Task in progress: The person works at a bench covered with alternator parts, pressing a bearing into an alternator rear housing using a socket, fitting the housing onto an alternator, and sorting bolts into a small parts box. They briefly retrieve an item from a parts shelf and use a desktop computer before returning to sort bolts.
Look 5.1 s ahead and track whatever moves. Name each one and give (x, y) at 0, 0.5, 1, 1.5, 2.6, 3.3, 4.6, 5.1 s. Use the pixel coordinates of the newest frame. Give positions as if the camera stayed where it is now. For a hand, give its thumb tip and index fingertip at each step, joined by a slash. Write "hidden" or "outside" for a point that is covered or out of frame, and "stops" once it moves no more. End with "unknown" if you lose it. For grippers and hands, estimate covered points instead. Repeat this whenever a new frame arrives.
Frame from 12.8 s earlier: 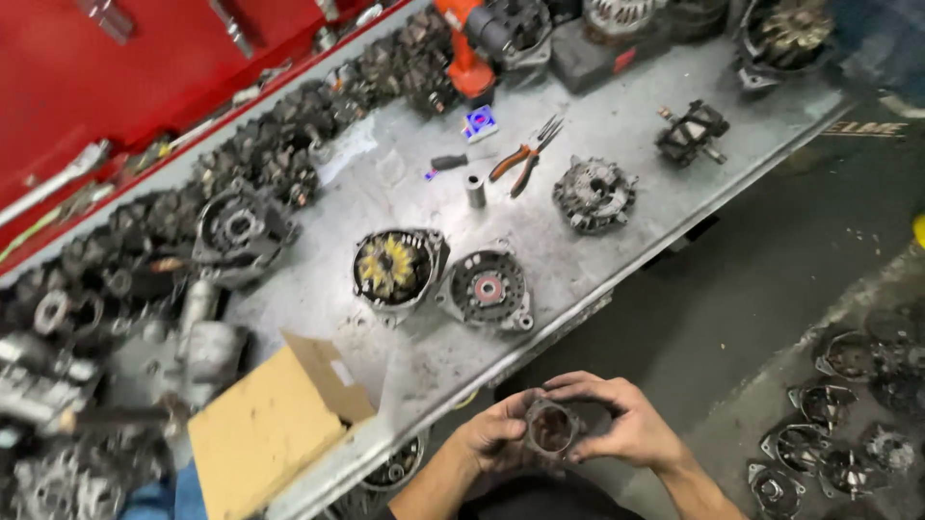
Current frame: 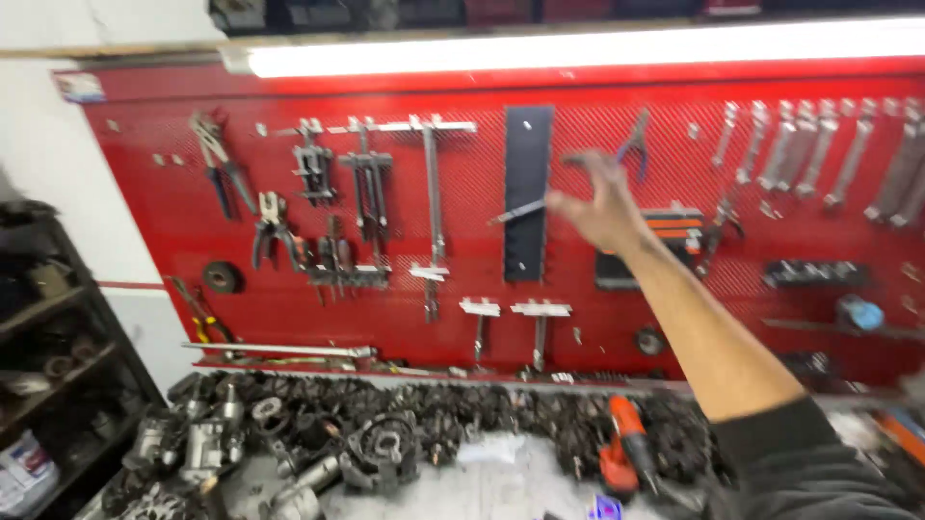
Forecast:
small red parts box of bolts: (727, 7) outside hidden hidden outside outside stops
right hand: (550, 199)/(568, 163) outside/(583, 14) (671, 148)/(665, 148) (741, 374)/(725, 367) outside outside outside outside

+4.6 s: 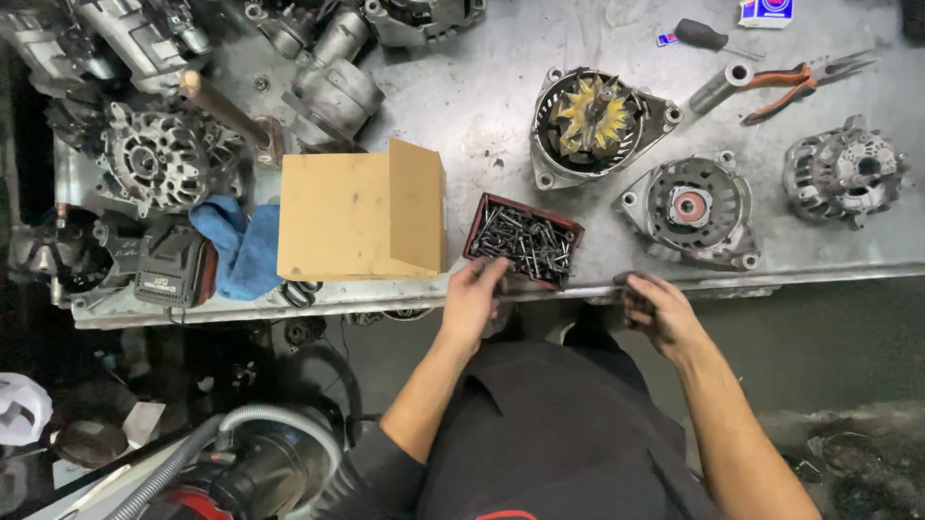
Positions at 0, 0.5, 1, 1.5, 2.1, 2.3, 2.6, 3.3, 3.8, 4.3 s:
square metal bearing retainer plate: (636, 302) (621, 302) (624, 309) (623, 305) (604, 281) (559, 290) (552, 328) (604, 285) (585, 265) (586, 258)
left hand: (497, 263)/(506, 270) (498, 258)/(490, 241) (509, 244)/(498, 239) (506, 232)/(488, 240) (517, 254)/(525, 257) (538, 279)/(543, 286) (543, 317)/(548, 324) (522, 235)/(511, 219) (541, 261)/(529, 246) (547, 275)/(537, 273)
right hand: (637, 279)/(626, 282) (621, 277)/(611, 280) (624, 286)/(620, 291) (622, 280)/(617, 287) (594, 278)/(586, 272) (559, 290)/(549, 280) (561, 336)/(549, 330) (583, 296)/(584, 280) (564, 265)/(573, 252) (565, 260)/(575, 242)

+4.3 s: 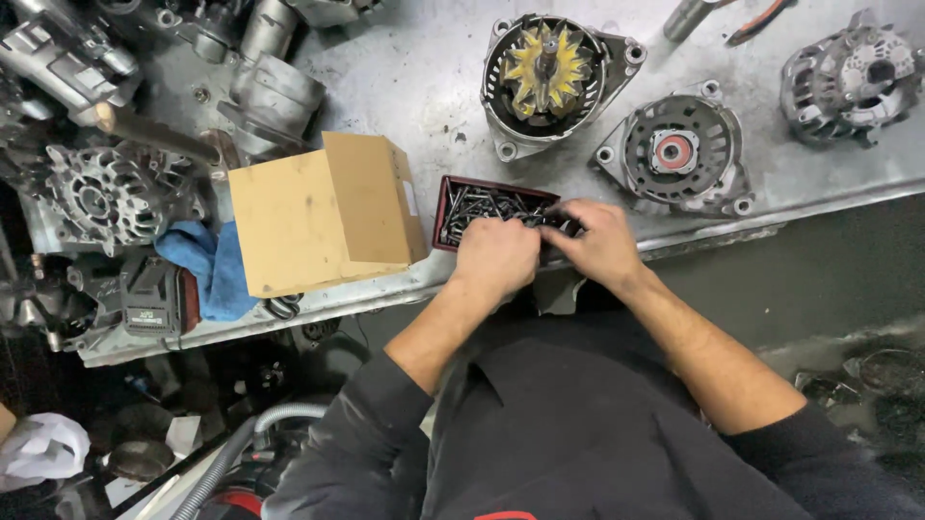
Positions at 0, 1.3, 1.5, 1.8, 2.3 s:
left hand: (527, 249)/(517, 248) (513, 239)/(508, 220) (503, 223)/(510, 217) (512, 233)/(514, 232) (515, 242)/(510, 245)

